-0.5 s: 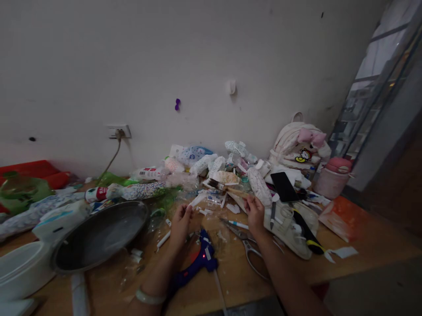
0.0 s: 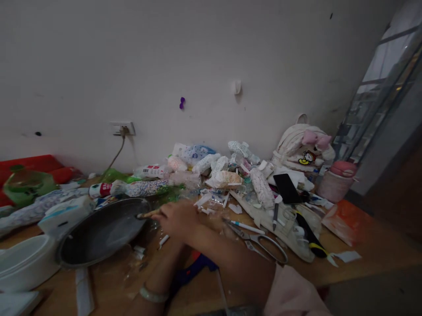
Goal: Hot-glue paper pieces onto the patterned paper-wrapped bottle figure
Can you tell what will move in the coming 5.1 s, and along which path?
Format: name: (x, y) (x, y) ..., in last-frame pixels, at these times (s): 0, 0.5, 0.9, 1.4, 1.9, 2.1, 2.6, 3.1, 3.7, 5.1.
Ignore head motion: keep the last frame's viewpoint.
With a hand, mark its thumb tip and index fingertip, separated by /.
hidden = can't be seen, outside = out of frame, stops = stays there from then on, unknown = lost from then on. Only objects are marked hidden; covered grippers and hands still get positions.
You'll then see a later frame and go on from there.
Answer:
wooden-handled brush: (151, 214) (131, 237) stops
white paper strip: (200, 202) (197, 205) (204, 202) (207, 206) stops
right hand: (154, 219)/(163, 219) (186, 203)/(185, 203) (213, 202)/(212, 198) (213, 202)/(214, 206) (212, 204)/(212, 206) (211, 205)/(212, 206) (212, 204)/(213, 205) stops

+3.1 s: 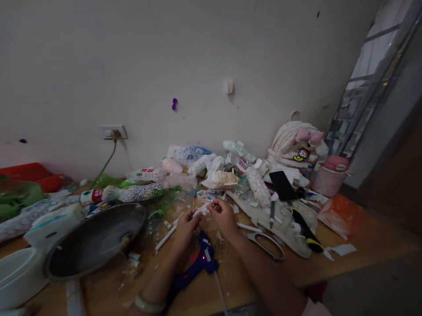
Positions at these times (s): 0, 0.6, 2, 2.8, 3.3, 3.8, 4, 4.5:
left hand: (205, 210)/(200, 217) (205, 212)/(201, 217) (197, 207)/(196, 216) (199, 212)/(196, 224) (198, 207)/(195, 216) (197, 210)/(196, 209) (200, 210)/(196, 209) (197, 207)/(195, 214)

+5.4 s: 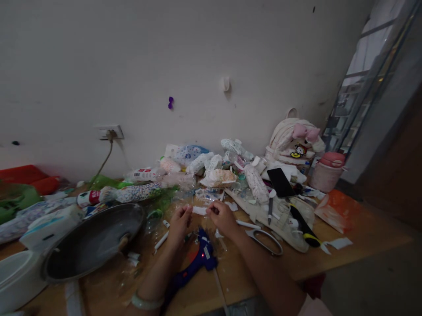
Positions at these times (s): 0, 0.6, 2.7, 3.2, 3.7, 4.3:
wooden-handled brush: (121, 245) (121, 245) (121, 245) (127, 235) (151, 199) (156, 202)
right hand: (208, 211)/(208, 215) (209, 207)/(209, 211) (149, 232)/(149, 229) (126, 224)/(135, 222) (154, 185)/(159, 189) (163, 190)/(165, 197)

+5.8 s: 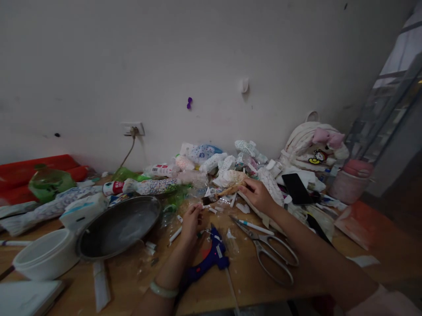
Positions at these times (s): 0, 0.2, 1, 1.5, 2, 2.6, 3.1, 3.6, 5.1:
wooden-handled brush: (222, 194) (222, 194) (202, 188) (143, 234) (139, 236) stops
white paper strip: (204, 206) (203, 206) (206, 200) (208, 201) (211, 203) (220, 207) (221, 207) (221, 210) (219, 212)
right hand: (238, 186)/(248, 193) (237, 188)/(247, 195) (217, 186)/(222, 195) (148, 232)/(151, 232) (214, 193)/(212, 199) (228, 201)/(226, 203) (230, 202)/(230, 207) (229, 205)/(228, 208) (226, 208)/(225, 212)

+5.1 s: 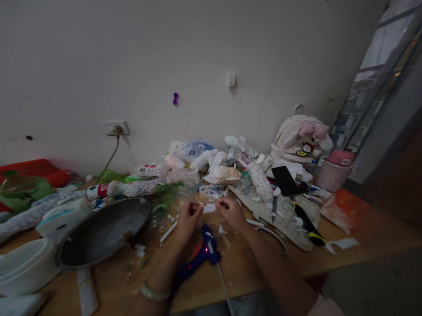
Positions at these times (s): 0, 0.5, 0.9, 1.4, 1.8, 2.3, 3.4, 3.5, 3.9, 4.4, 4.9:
left hand: (204, 205)/(198, 207) (198, 201)/(196, 209) (200, 203)/(197, 215) (201, 205)/(201, 210) (203, 207)/(205, 211) (204, 208)/(204, 213) (208, 208)/(204, 214) (208, 208)/(205, 214) (209, 208)/(205, 214) (208, 206)/(203, 211) (212, 210)/(207, 212)
right hand: (216, 204)/(215, 208) (214, 203)/(211, 205) (216, 203)/(209, 201) (212, 205)/(213, 201) (215, 201)/(214, 204) (218, 198)/(216, 203) (211, 207)/(209, 208) (211, 207)/(209, 209) (211, 207)/(209, 210) (207, 216)/(204, 219) (211, 206)/(209, 210)

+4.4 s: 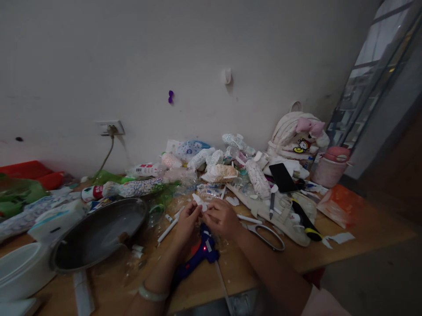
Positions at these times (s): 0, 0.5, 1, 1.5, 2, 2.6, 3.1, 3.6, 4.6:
right hand: (205, 214)/(202, 217) (208, 205)/(207, 208) (208, 208)/(207, 211) (206, 211)/(207, 216) stops

